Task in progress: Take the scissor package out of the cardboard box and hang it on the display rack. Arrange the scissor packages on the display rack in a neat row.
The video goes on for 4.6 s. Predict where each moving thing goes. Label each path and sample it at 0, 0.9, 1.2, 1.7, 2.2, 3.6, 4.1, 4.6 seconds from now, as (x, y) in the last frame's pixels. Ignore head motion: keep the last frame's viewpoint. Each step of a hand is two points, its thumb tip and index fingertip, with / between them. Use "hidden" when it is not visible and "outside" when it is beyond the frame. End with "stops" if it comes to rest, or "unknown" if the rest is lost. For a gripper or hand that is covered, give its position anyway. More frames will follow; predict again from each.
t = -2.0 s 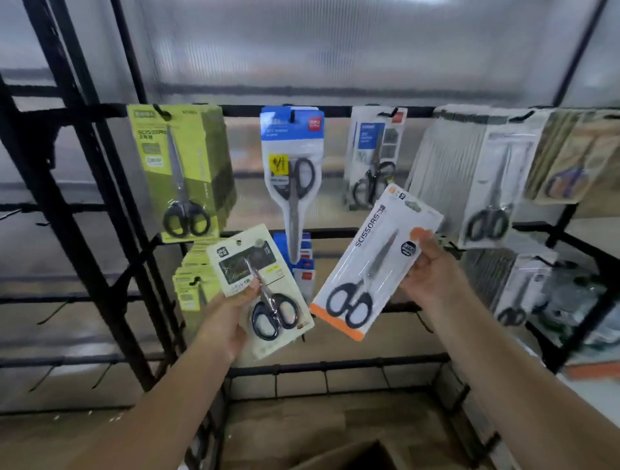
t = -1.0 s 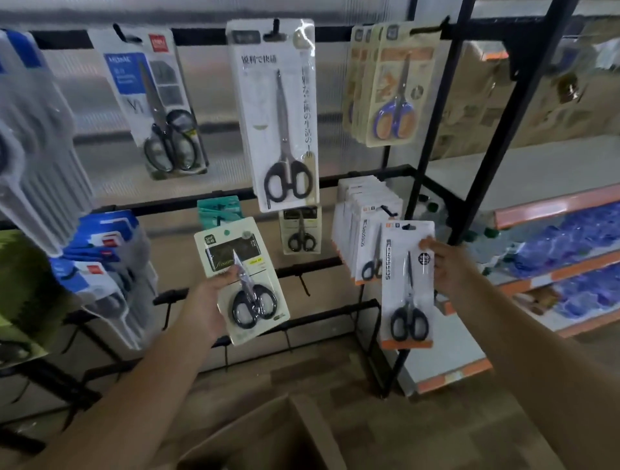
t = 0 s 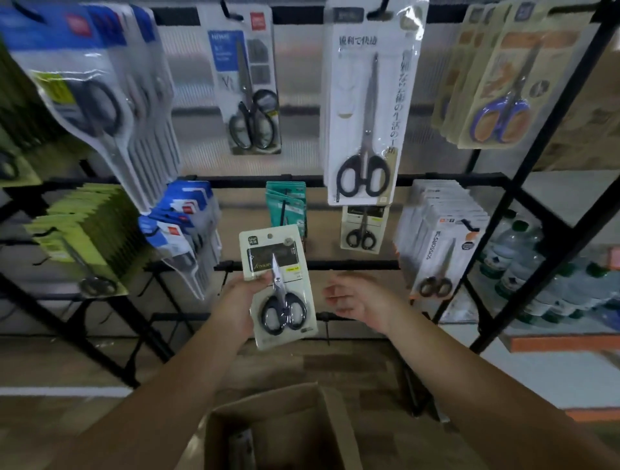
cream package of small black scissors: (278, 286) (301, 290) (375, 257) (374, 241) (379, 246) (362, 226) stops
white and orange scissors package: (241, 450) (241, 450) (241, 450) (241, 450) (241, 450) (241, 450) (241, 450) (243, 467)
left hand: (275, 277)/(278, 267) (226, 286)/(234, 283) (283, 276)/(291, 271) (288, 270)/(293, 264) (292, 265)/(298, 261) unknown
right hand: (327, 278)/(325, 283) (319, 299)/(312, 285) (392, 272)/(394, 243) (391, 241)/(395, 215) (399, 248)/(403, 222) (339, 360)/(335, 357) outside outside

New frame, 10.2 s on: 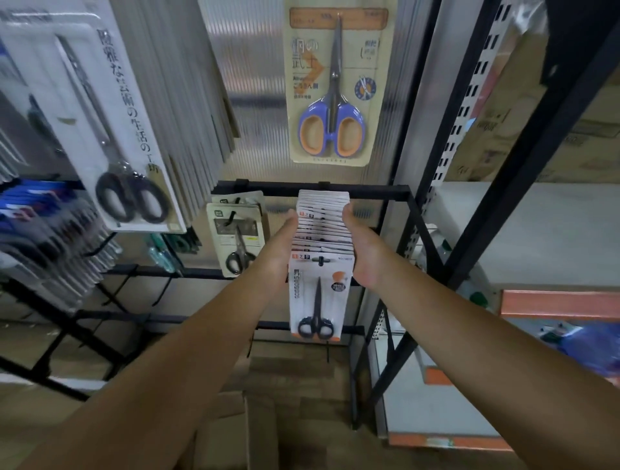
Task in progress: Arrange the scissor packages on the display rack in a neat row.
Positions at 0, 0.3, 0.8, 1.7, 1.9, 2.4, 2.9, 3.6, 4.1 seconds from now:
left hand: (294, 211)/(320, 224) (291, 212)/(315, 225) (255, 271)/(259, 228) outside outside outside outside outside outside
right hand: (342, 205)/(317, 226) (343, 206)/(333, 225) (324, 266)/(324, 224) outside outside outside outside (99, 140)/(127, 111) outside

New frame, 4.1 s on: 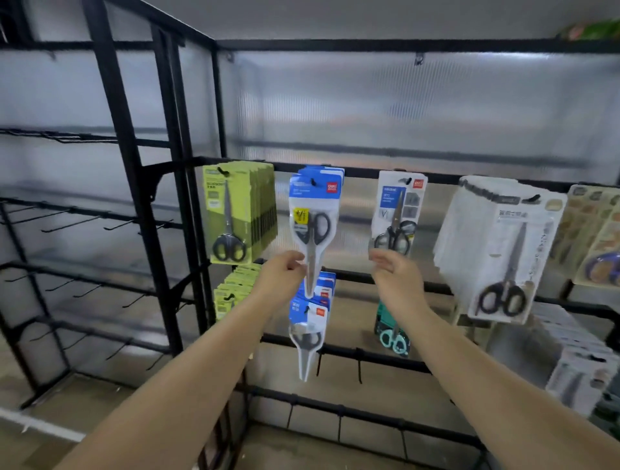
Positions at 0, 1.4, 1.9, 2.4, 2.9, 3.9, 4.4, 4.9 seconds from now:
left hand: (303, 264)/(303, 253) (204, 158)/(232, 168) (196, 231)/(215, 241) (218, 261)/(239, 274) (220, 255)/(247, 269) (237, 339)/(242, 345) (303, 331)/(306, 315) (363, 333)/(363, 322)
right hand: (373, 269)/(370, 245) (258, 153)/(234, 169) (260, 240)/(257, 246) (255, 267)/(246, 283) (254, 271)/(242, 279) (287, 339)/(294, 343) (319, 326)/(315, 327) (406, 315)/(405, 301)

